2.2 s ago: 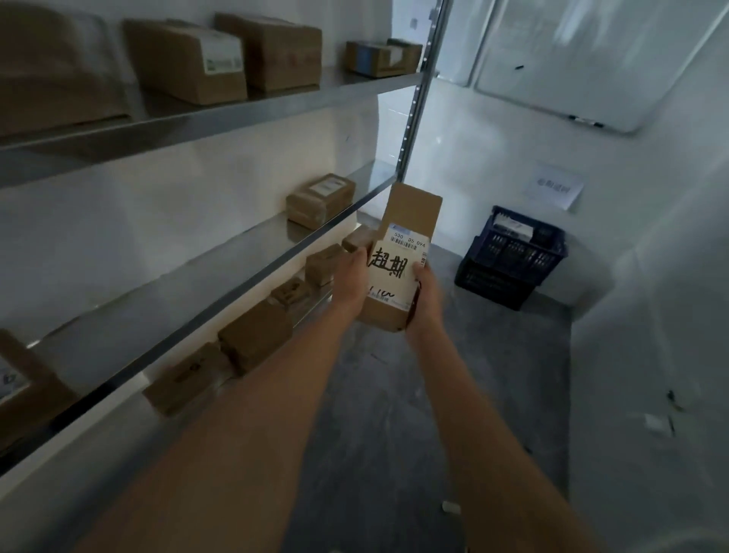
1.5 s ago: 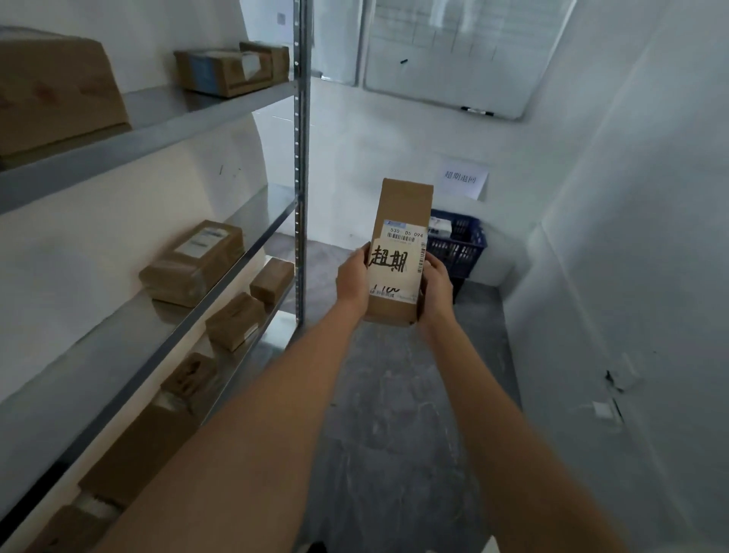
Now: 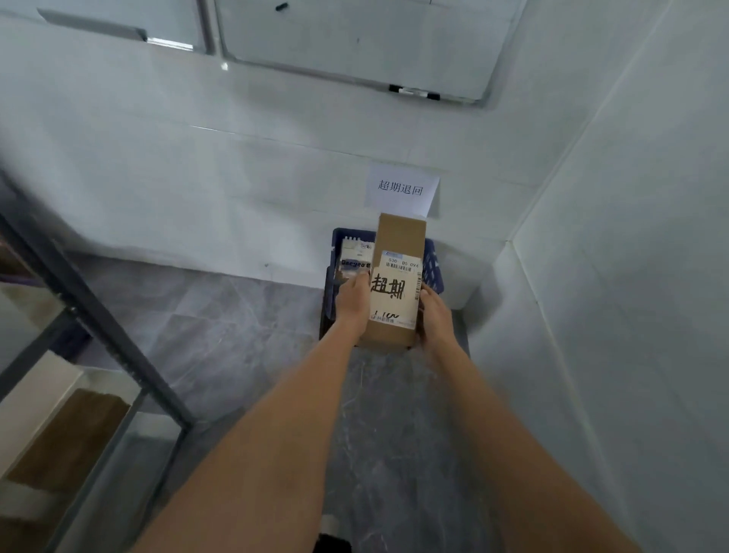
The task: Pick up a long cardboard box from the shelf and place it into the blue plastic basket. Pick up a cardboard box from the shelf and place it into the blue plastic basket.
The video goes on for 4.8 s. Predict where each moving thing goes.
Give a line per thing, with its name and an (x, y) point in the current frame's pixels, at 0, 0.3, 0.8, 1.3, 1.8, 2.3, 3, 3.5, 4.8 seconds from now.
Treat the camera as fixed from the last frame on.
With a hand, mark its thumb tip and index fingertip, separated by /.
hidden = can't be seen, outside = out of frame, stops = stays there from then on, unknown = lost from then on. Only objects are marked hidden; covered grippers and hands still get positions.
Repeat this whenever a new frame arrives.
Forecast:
long cardboard box with handwritten cream label: (395, 280) (423, 262) (445, 233) (439, 223) (426, 234) (418, 259) (416, 265) (418, 259) hidden
left hand: (365, 274)/(381, 291) (404, 252)/(414, 265) (434, 222)/(441, 232) (425, 218)/(431, 224) (416, 228)/(422, 235) (406, 261)/(413, 260) (406, 262)/(411, 264) (411, 252)/(405, 257) (348, 88)/(327, 65)
right hand: (417, 292)/(412, 282) (438, 272)/(434, 269) (459, 241)/(453, 241) (452, 226)/(445, 229) (437, 235)/(430, 240) (427, 260)/(418, 264) (425, 266)/(418, 273) (425, 257)/(423, 264) (357, 87)/(350, 65)

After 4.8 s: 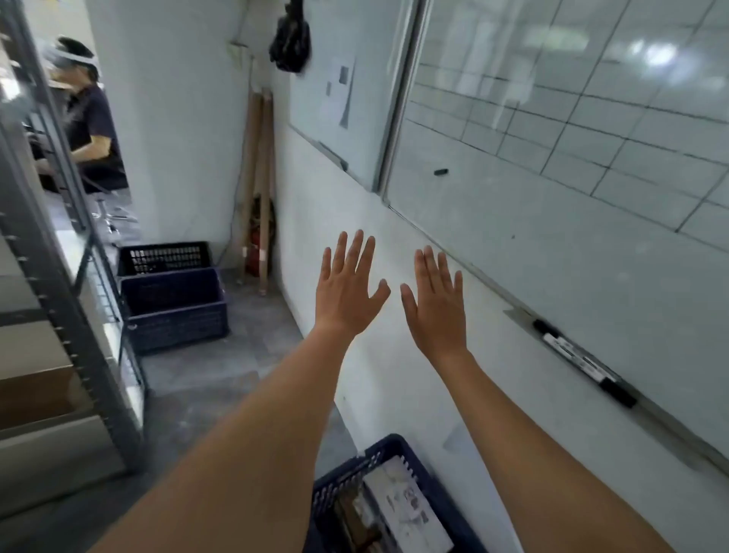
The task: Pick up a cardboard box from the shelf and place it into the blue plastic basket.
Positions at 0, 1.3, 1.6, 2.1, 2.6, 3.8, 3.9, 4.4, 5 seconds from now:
left hand: (382, 279)/(367, 237) outside unknown
right hand: (407, 285)/(422, 253) outside outside outside unknown

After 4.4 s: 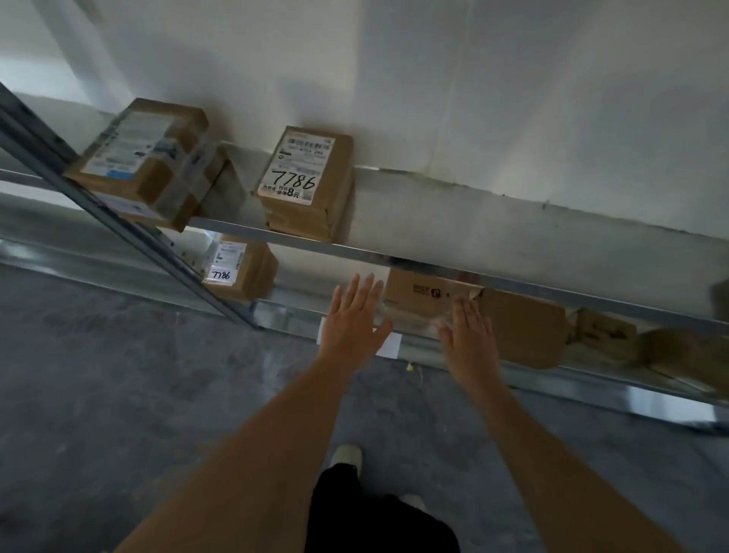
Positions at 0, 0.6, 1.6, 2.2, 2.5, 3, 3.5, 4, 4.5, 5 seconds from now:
cardboard box marked 270585: (427, 299) (427, 299) (427, 312) (427, 302) (426, 300) (396, 292) (388, 302) stops
wide cardboard box with handwritten shipping label: (524, 328) (524, 328) (524, 328) (524, 328) (524, 328) (524, 328) (524, 328) (517, 327) (513, 320) (500, 334)
left hand: (391, 314)/(378, 277) (404, 281)/(389, 259) (380, 283)/(390, 285) (374, 276)/(385, 271) (377, 275)/(387, 279) (356, 280)/(363, 282) (372, 284)/(362, 267) (483, 321)/(481, 318) (455, 303)/(465, 304) (461, 311)/(473, 309)
right hand: (441, 319)/(458, 295) (433, 308)/(448, 305) (461, 293)/(459, 303) (464, 296)/(462, 304) (470, 297)/(459, 302) (428, 300)/(430, 301) (449, 301)/(452, 299) (542, 340)/(573, 357) (563, 331)/(552, 335) (543, 342)/(541, 345)

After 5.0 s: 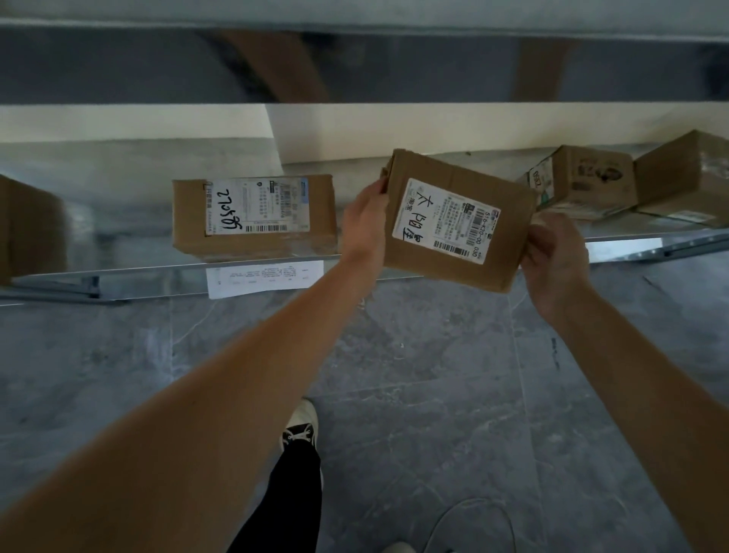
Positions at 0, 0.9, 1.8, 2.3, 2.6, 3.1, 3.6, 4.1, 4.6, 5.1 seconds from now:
wide cardboard box with handwritten shipping label: (456, 221) (397, 213) stops
small printed cardboard box: (583, 182) (583, 182) (583, 182) (609, 196) (622, 207) (636, 190) (581, 202) (551, 195) (546, 199) (546, 199)
taped cardboard box marked 7786: (686, 178) (686, 178) (686, 178) (686, 178) (686, 178) (686, 178) (686, 178) (686, 178) (685, 179) (694, 191)
left hand: (384, 199)/(405, 189) (472, 246)/(470, 185) (609, 211)/(598, 196) (595, 197)/(602, 192) (616, 193)/(637, 193) (654, 177)/(668, 155) (578, 191)/(572, 204) (560, 184)/(551, 188) outside/(689, 144) outside
right hand: (528, 216)/(525, 221) (541, 216)/(547, 204) (650, 181)/(624, 194) (690, 177)/(643, 189) (682, 197)/(659, 200) (676, 204)/(646, 208) (622, 216)/(620, 201) (594, 206)/(579, 195) outside outside

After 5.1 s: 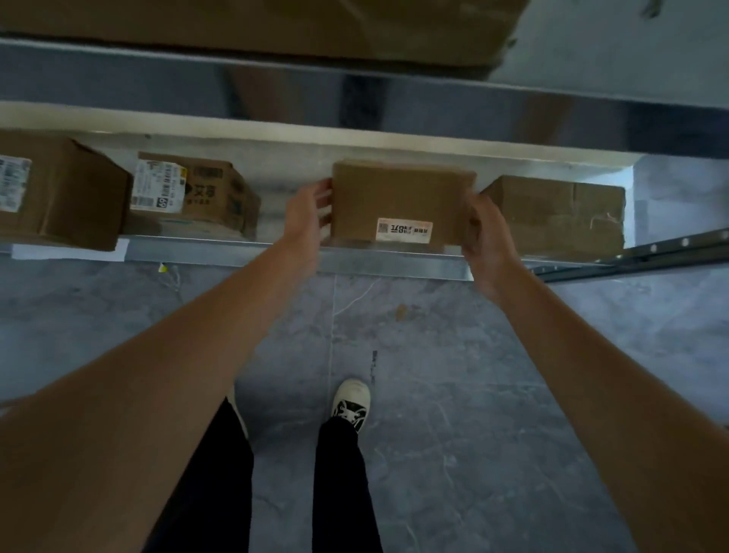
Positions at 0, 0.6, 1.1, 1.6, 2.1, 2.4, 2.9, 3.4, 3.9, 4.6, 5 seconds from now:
taped cardboard box marked 7786: (402, 206) (390, 213) (354, 210) stops
cardboard box with handwritten white note: (556, 218) (556, 218) (556, 218) (556, 218) (556, 218) (548, 217) (560, 218) (565, 226) (566, 240) (543, 265) (549, 265)
left hand: (327, 188)/(344, 187) (323, 182)/(334, 186) (301, 233)/(269, 208) (511, 251)/(481, 234) (526, 251)/(490, 237) (523, 233)/(497, 224) (513, 218)/(519, 221) (512, 205)/(535, 203) (556, 188)/(561, 182) (555, 221)/(535, 211) (563, 219)/(533, 208)
right hand: (458, 193)/(455, 201) (455, 201)/(444, 211) (403, 215)/(401, 218) (581, 234)/(608, 229) (612, 231)/(606, 239) (610, 229)/(601, 233) (649, 214)/(630, 220) (680, 214)/(642, 223) (642, 251)/(603, 268) (610, 233)/(593, 235) (620, 234)/(599, 236)

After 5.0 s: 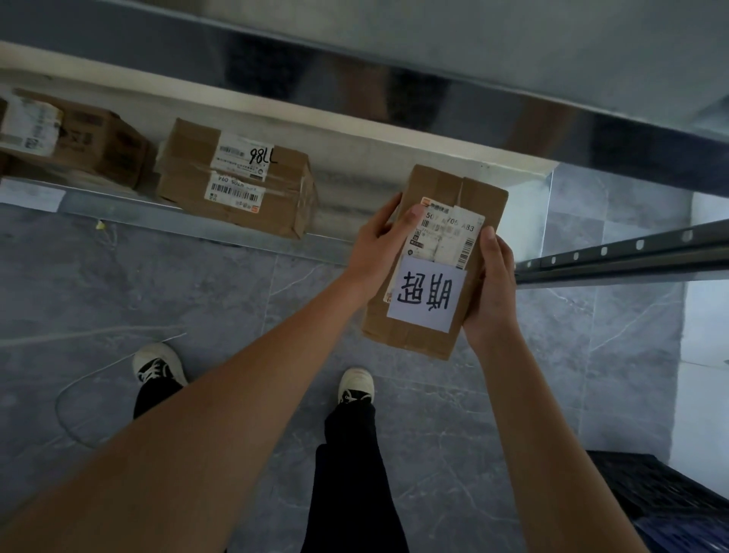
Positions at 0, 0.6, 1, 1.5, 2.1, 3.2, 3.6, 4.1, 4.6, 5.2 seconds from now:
cardboard box with handwritten white note: (435, 262) (502, 344) (594, 468) outside outside outside outside outside outside outside
left hand: (421, 210)/(410, 198) (537, 287)/(505, 268) (696, 445)/(640, 407) outside outside outside outside outside outside outside
right hand: (477, 232)/(472, 235) (583, 338)/(567, 331) (716, 528)/(677, 495) outside outside outside outside outside outside outside

